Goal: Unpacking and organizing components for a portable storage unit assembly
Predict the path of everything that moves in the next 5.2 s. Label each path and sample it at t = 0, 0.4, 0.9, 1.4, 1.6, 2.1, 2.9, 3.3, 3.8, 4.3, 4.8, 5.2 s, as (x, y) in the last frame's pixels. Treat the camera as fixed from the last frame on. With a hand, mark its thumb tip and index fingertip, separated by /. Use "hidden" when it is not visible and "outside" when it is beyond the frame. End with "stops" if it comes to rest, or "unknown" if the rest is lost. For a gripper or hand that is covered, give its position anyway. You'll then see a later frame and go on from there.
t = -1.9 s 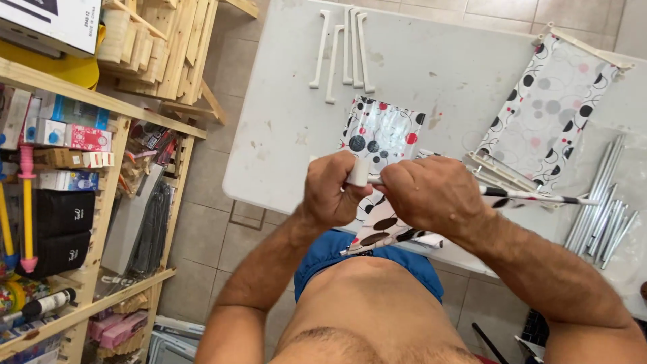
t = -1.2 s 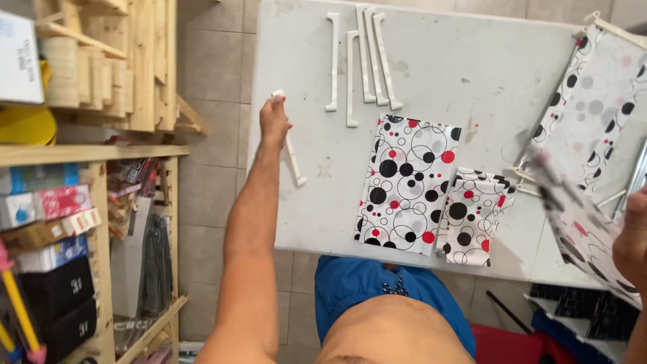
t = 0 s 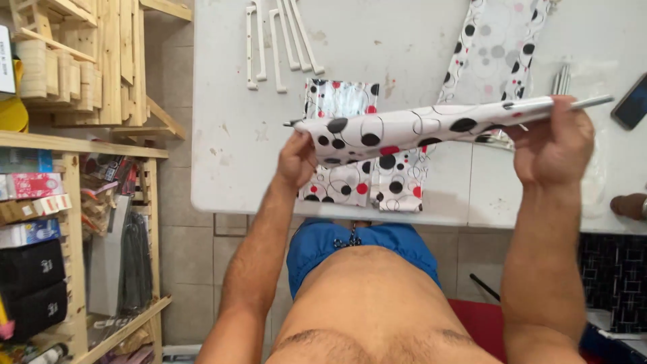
polka-dot fabric panel: (414, 131) (327, 147) (231, 180) (352, 195) (379, 215) (366, 194) (314, 124) (291, 125) (257, 126) (221, 128) (318, 106) (322, 131)
long metal rod: (485, 116) (440, 157) (528, 141) (567, 151) (567, 151) hidden hidden hidden hidden hidden hidden hidden
long metal rod: (298, 124) (305, 123) (319, 141) (335, 162) (368, 185) (357, 143) (342, 107) (444, 169) (544, 149) hidden hidden hidden
left hand: (313, 135)/(319, 118) (256, 161)/(227, 136) (140, 211)/(124, 189) (282, 205)/(258, 171) (322, 211)/(316, 171) (325, 184)/(344, 146) (256, 92)/(251, 96) unknown
right hand: (563, 93)/(548, 102) (558, 140)/(539, 147) (545, 202)/(543, 199) (498, 182)/(472, 187) (462, 163)/(432, 162) (378, 172)/(365, 174) (424, 186)/(417, 175) (467, 197)/(470, 191) (518, 193)/(536, 192) unknown

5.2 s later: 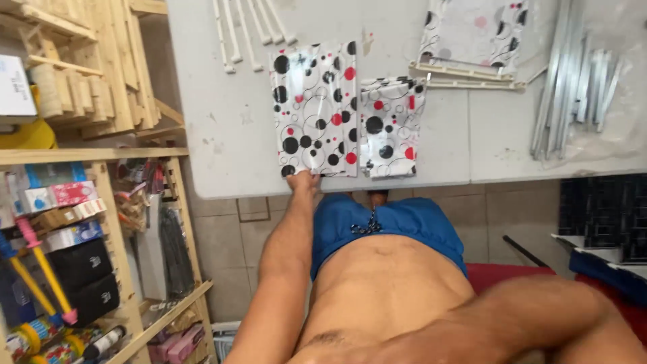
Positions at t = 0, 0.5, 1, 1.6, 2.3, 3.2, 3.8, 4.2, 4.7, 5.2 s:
polka-dot fabric panel: (473, 32) (473, 32) (473, 32) outside outside (322, 202) (289, 244) (295, 237) (285, 241) (302, 255)
white plastic bracket: (462, 73) (462, 73) (462, 73) (447, 88) (456, 72) (480, 203) (422, 215) (449, 229) (461, 249) (469, 280)
white plastic bracket: hidden hidden hidden hidden hidden (232, 178) (208, 261) (220, 236) (205, 240) (231, 248)
long metal rod: hidden hidden hidden hidden hidden (338, 190) (292, 241) (302, 235) (285, 239) (302, 253)
left hand: (308, 172)/(295, 172) (318, 180)/(316, 181) (436, 304)/(487, 270) (474, 178)/(461, 149) (428, 219)/(412, 198) (494, 246)/(495, 234) (421, 232)/(408, 224) (440, 261)/(426, 248) (438, 265)/(435, 254) (452, 314)/(430, 279)
right hand: outside outside (541, 198)/(541, 209) (493, 66)/(505, 61) (508, 47)/(510, 44) (467, 209)/(448, 191) (405, 242)/(408, 220) (419, 249)/(441, 245) (423, 270)/(451, 267) (470, 344)/(466, 278)

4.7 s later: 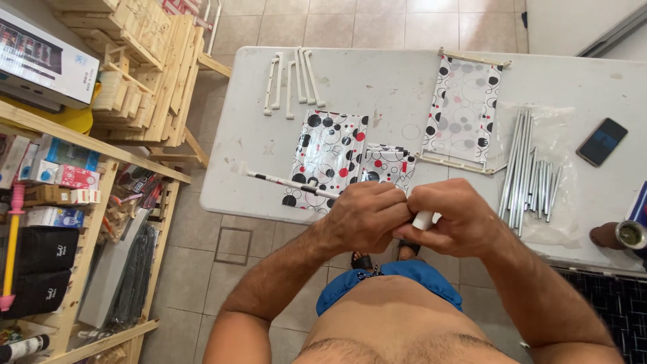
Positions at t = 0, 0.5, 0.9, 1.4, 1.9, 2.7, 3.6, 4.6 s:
polka-dot fabric panel: (298, 186) (313, 188) (335, 215) (368, 225) (333, 229) (294, 232) (314, 215) (228, 181)
white plastic bracket: (424, 219) (427, 230) (376, 191) (382, 201) (392, 248) (460, 86) (445, 272) (342, 146)
white plastic bracket: (243, 168) (267, 165) (315, 257) (290, 252) (268, 247) (312, 254) (324, 248) (244, 216)
long metal rod: (298, 186) (313, 185) (335, 117) hidden hidden (254, 213) (260, 204) (172, 200)
long metal rod: hidden hidden hidden hidden hidden (328, 208) (350, 187) (261, 160)
left hand: (406, 221)/(405, 219) (412, 240)/(399, 227) (338, 119)/(345, 129) (367, 220)/(379, 197) (388, 237)/(386, 231) (257, 216)/(253, 230) (271, 202)/(265, 214) (177, 196)/(184, 210)
right hand: (395, 224)/(415, 220) (423, 266)/(424, 211) (417, 239)/(381, 248) (384, 211)/(388, 193) (400, 240)/(377, 241) (513, 85)/(519, 95) (437, 183)/(419, 190) (358, 141)/(368, 147)

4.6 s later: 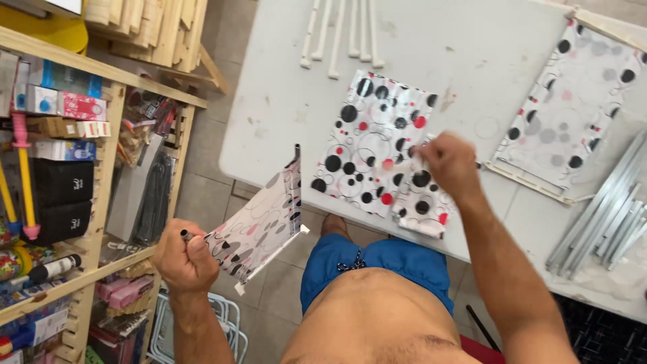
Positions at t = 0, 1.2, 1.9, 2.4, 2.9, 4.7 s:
polka-dot fabric panel: (258, 227) (244, 177) (376, 262) (428, 249) (399, 175) (370, 141)
white plastic bracket: (273, 259) (107, 222) (266, 236) (202, 272) (126, 326) (270, 164)
long metal rod: (188, 238) hidden (369, 279) (295, 215) (146, 245) (274, 85)
long metal rod: (298, 182) (250, 136) (280, 225) (298, 280) (219, 284) (341, 118)
left hand: (194, 241)/(203, 242) (229, 241)/(237, 224) (298, 236)/(291, 220) (225, 249)/(226, 246) (130, 313)/(140, 319) (165, 252)/(170, 250)
right hand: (420, 149)/(431, 160) (265, 173)/(275, 174) outside/(404, 359) (516, 311)/(518, 303) (447, 127)/(441, 124) outside/(12, 334)

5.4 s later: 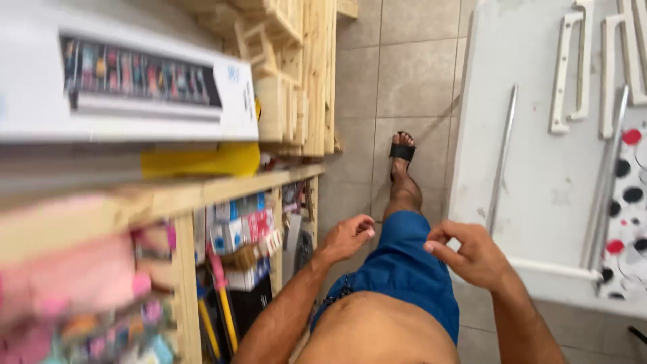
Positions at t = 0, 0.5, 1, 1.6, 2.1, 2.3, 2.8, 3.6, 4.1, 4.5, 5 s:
white plastic bracket: hidden hidden hidden (333, 91) (440, 28) outside (486, 17) (509, 322) outside outside outside
left hand: (372, 233)/(373, 223) (374, 91)/(369, 93) (346, 53)/(332, 51) (353, 77)/(352, 79) (430, 4)/(423, 8) outside outside (404, 184)/(409, 179) (471, 332)/(477, 323) (550, 360)/(550, 345) outside
right hand: (425, 245)/(428, 241) (385, 115)/(385, 120) (397, 94)/(396, 97) (404, 101)/(405, 102) unknown

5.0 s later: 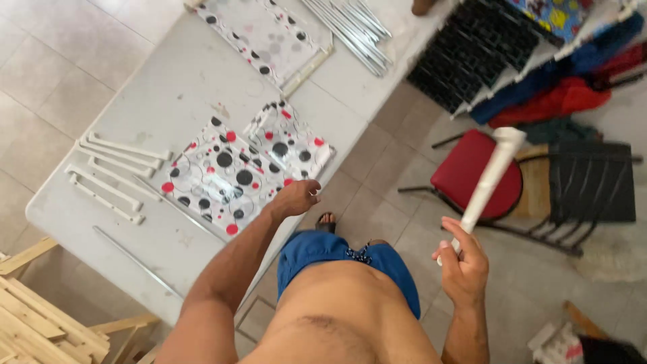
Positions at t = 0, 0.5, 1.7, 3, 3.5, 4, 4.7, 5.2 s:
white plastic bracket: (483, 192) (348, 98) (105, 221) stops
white plastic bracket: (223, 277) (223, 277) (223, 277) (274, 130) (321, 26) (293, 141) (384, 55) (391, 78)
long metal rod: (139, 263) (139, 263) (139, 263) (193, 34) outside (197, 70) outside outside
long metal rod: (177, 207) (177, 207) (177, 207) (287, 11) outside outside outside outside
left hand: (316, 195)/(319, 190) (321, 150)/(317, 146) (156, 247)/(141, 252) (297, 117)/(294, 128) (365, 38)/(374, 47) (317, 141)/(328, 139) (327, 56)/(306, 62) outside
right hand: (445, 241)/(441, 223) (366, 105)/(359, 96) (358, 164)/(358, 158) (309, 38)/(322, 70) outside outside outside outside

